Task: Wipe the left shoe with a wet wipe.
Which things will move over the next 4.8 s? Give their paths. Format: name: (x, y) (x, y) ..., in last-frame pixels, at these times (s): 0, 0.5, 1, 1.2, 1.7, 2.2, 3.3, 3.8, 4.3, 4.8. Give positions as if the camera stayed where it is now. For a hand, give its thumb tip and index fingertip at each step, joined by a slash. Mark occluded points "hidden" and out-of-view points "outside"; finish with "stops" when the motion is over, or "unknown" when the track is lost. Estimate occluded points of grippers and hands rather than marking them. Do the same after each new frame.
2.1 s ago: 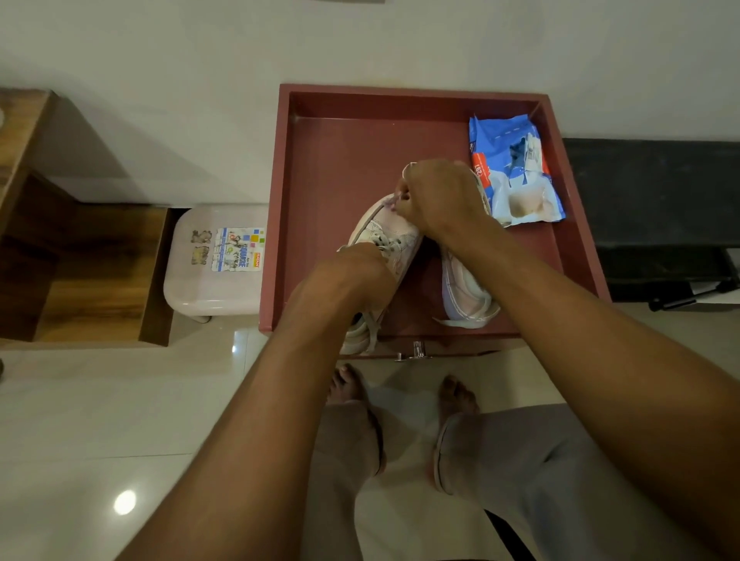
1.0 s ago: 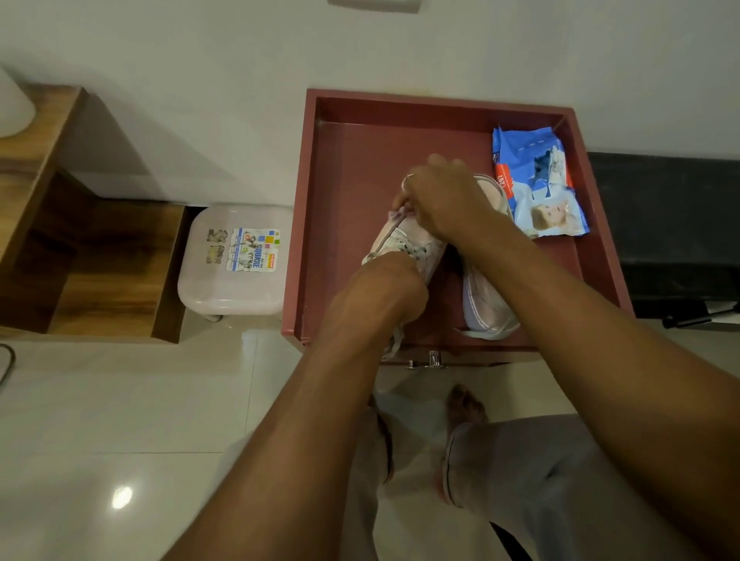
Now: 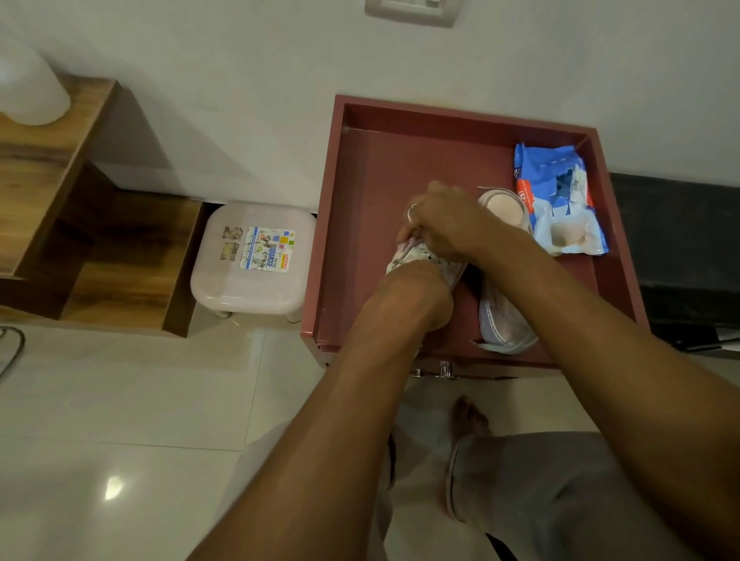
small crumpled wet wipe: (404, 246) (398, 254) (419, 232) (415, 236) (404, 248) (410, 238) (430, 240) (433, 242) (446, 219) (452, 197)
left hand: (428, 293)/(413, 259) (428, 297)/(412, 253) (426, 302)/(411, 267) (432, 297)/(417, 250) (430, 298)/(413, 262) (430, 298)/(415, 266) (427, 296)/(418, 278) stops
right hand: (418, 232)/(396, 241) (408, 241)/(390, 250) (429, 218)/(409, 227) (414, 242)/(390, 252) (417, 231)/(398, 240) (422, 221)/(401, 228) (435, 242)/(436, 231) (437, 246)/(439, 237) (445, 216)/(450, 209) (451, 193)/(462, 191)

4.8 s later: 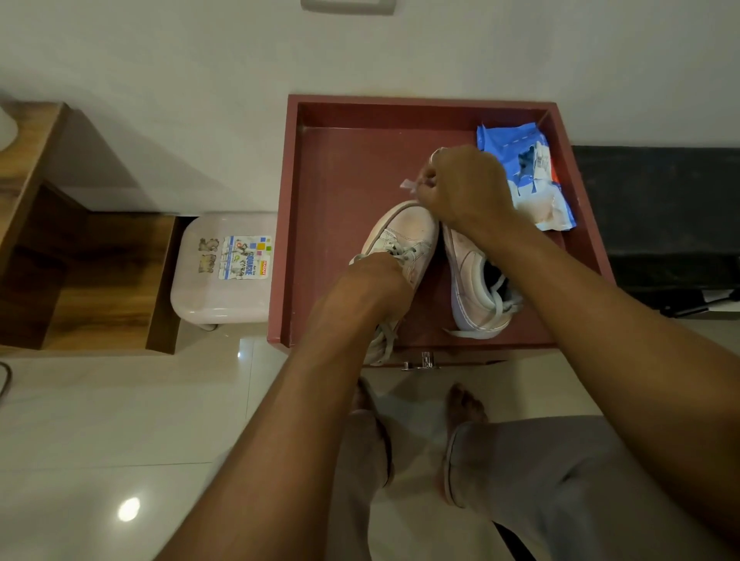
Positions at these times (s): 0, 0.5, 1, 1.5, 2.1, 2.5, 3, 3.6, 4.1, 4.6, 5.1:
pale pink lace-up sneaker: (393, 259) (394, 258) (393, 260) (393, 259) (393, 266) (376, 263) (363, 267) (354, 263) (351, 261) (354, 267) (354, 268)
small crumpled wet wipe: (412, 186) (396, 207) (392, 207) (377, 230) (421, 199) (406, 200) (370, 244) (357, 272) (342, 289) (357, 244) (350, 232)
left hand: (394, 289)/(381, 270) (398, 290)/(386, 263) (395, 290)/(386, 270) (398, 287)/(385, 265) (392, 284)/(380, 272) (349, 277)/(358, 279) (335, 271)/(349, 273) (342, 276)/(331, 275) (331, 271)/(337, 274) (333, 261)/(333, 264) (325, 240)/(351, 263)
right hand: (409, 183)/(421, 179) (406, 201)/(397, 201) (397, 202)/(392, 199) (385, 224)/(376, 229) (414, 209)/(433, 192) (402, 203)/(402, 197) (373, 254)/(369, 238) (361, 273)/(350, 262) (350, 292)/(351, 286) (365, 244)/(367, 240) (356, 231)/(361, 228)

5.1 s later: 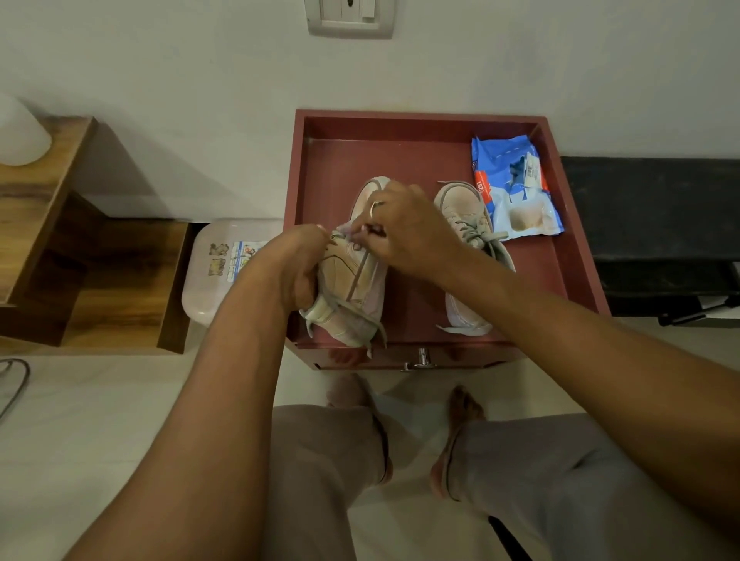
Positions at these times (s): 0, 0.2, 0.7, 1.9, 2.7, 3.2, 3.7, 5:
pale pink lace-up sneaker: (353, 266) (352, 267) (353, 269) (357, 268) (378, 267) stops
small crumpled wet wipe: (349, 234) (340, 237) (347, 235) (355, 249) (402, 197) (390, 229) (391, 230) (407, 216)
left hand: (326, 241)/(349, 261) (328, 241)/(354, 254) (332, 240)/(353, 253) (332, 240)/(355, 258) (393, 264)/(378, 273) (395, 272)/(386, 280) (398, 284)/(390, 288) (397, 293)/(389, 285)
right hand: (355, 232)/(359, 230) (349, 239)/(349, 239) (354, 230)/(351, 229) (346, 260)/(346, 260) (405, 198)/(405, 193) (395, 236)/(401, 236) (394, 231)/(401, 230) (405, 214)/(415, 209)

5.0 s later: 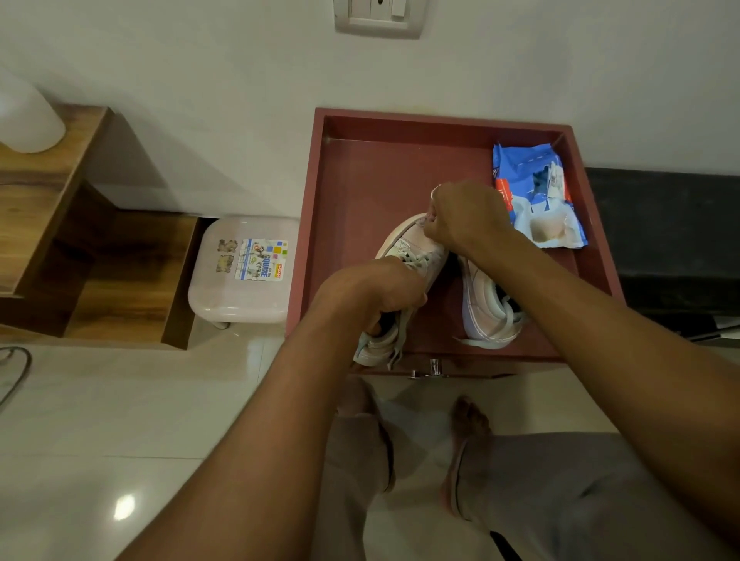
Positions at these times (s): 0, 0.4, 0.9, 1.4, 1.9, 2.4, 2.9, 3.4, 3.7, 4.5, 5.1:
pale pink lace-up sneaker: (400, 278) (401, 276) (401, 277) (404, 277) (380, 268) (375, 273) (367, 270) (369, 267) (369, 266) (385, 274) (386, 257)
small crumpled wet wipe: (427, 222) (420, 214) (392, 236) (436, 213) (425, 201) (406, 208) (383, 267) (376, 272) (365, 289) (399, 273) (408, 257)
left hand: (416, 303)/(408, 294) (407, 299)/(408, 294) (409, 300)/(411, 293) (411, 307)/(399, 296) (369, 277)/(356, 266) (389, 267)/(366, 267) (368, 271)/(355, 269) (358, 269)/(356, 271) (359, 273)/(355, 275) (348, 310)/(362, 294) (366, 252)/(376, 255)
right hand: (425, 220)/(436, 215) (418, 206)/(432, 206) (404, 227)/(407, 226) (440, 210)/(445, 218) (443, 198)/(422, 195) (416, 209)/(402, 201) (392, 270)/(378, 265) (381, 276)/(368, 272) (381, 291)/(361, 290) (405, 276)/(387, 274) (411, 259)/(401, 243)

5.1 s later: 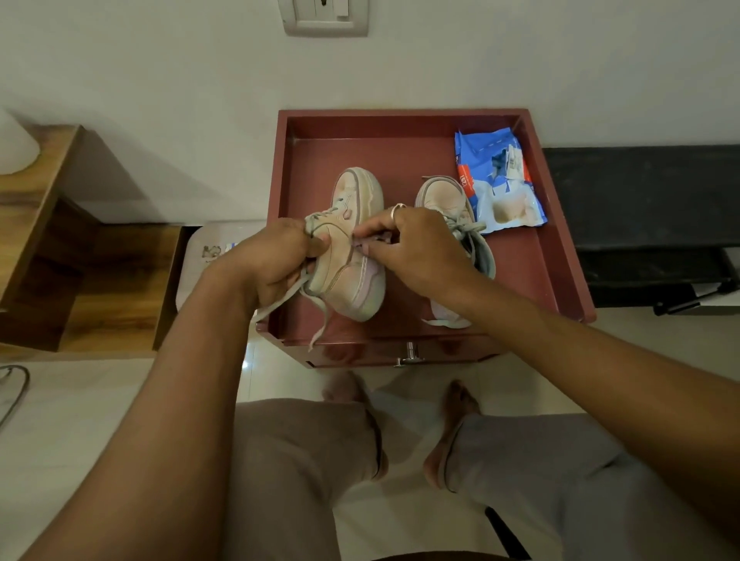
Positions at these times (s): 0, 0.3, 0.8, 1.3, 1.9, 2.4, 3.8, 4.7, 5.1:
pale pink lace-up sneaker: (346, 246) (344, 239) (340, 230) (351, 247) (353, 249) (349, 249) (321, 209) (330, 169) (333, 169)
small crumpled wet wipe: (363, 244) (347, 266) (346, 248) (345, 238) (342, 229) (338, 238) (343, 224) (342, 189) (342, 195)
left hand: (325, 243)/(337, 246) (326, 243)/(340, 242) (322, 231)/(332, 227) (325, 226)/(346, 233) (323, 223)/(345, 232) (321, 226)/(343, 234) (299, 185)/(321, 194) (336, 204)/(346, 173) (342, 218)/(348, 175)
right hand: (366, 246)/(355, 231) (352, 268)/(338, 257) (342, 247)/(346, 240) (343, 237)/(338, 231) (340, 228)/(338, 224) (334, 241)/(333, 238) (340, 219)/(338, 213) (350, 177)/(354, 164) (353, 186)/(354, 176)

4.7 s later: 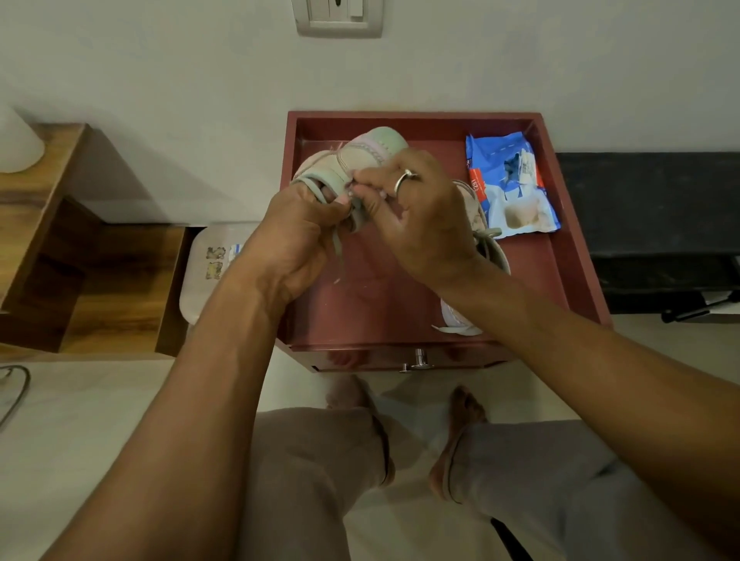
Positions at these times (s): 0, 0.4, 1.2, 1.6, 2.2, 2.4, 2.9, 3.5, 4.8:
pale pink lace-up sneaker: (345, 171) (347, 172) (348, 192) (354, 200) (358, 212) (358, 211) (352, 159) (340, 151) (347, 152)
small crumpled wet wipe: (356, 192) (357, 198) (382, 173) (383, 180) (370, 200) (377, 196) (383, 153) (351, 204) (385, 151)
left hand: (350, 208)/(360, 176) (356, 222)/(362, 178) (364, 212)/(382, 202) (374, 229)/(389, 219) (375, 247)/(386, 238) (377, 246)/(388, 235) (360, 192)/(360, 162) (343, 221)/(360, 170) (345, 168)/(356, 156)
right hand: (365, 180)/(369, 166) (368, 189)/(370, 179) (376, 166)/(384, 169) (380, 169)/(378, 174) (371, 196)/(359, 195) (373, 191)/(365, 186) (395, 162)/(401, 140) (366, 199)/(357, 183) (395, 151)/(394, 140)

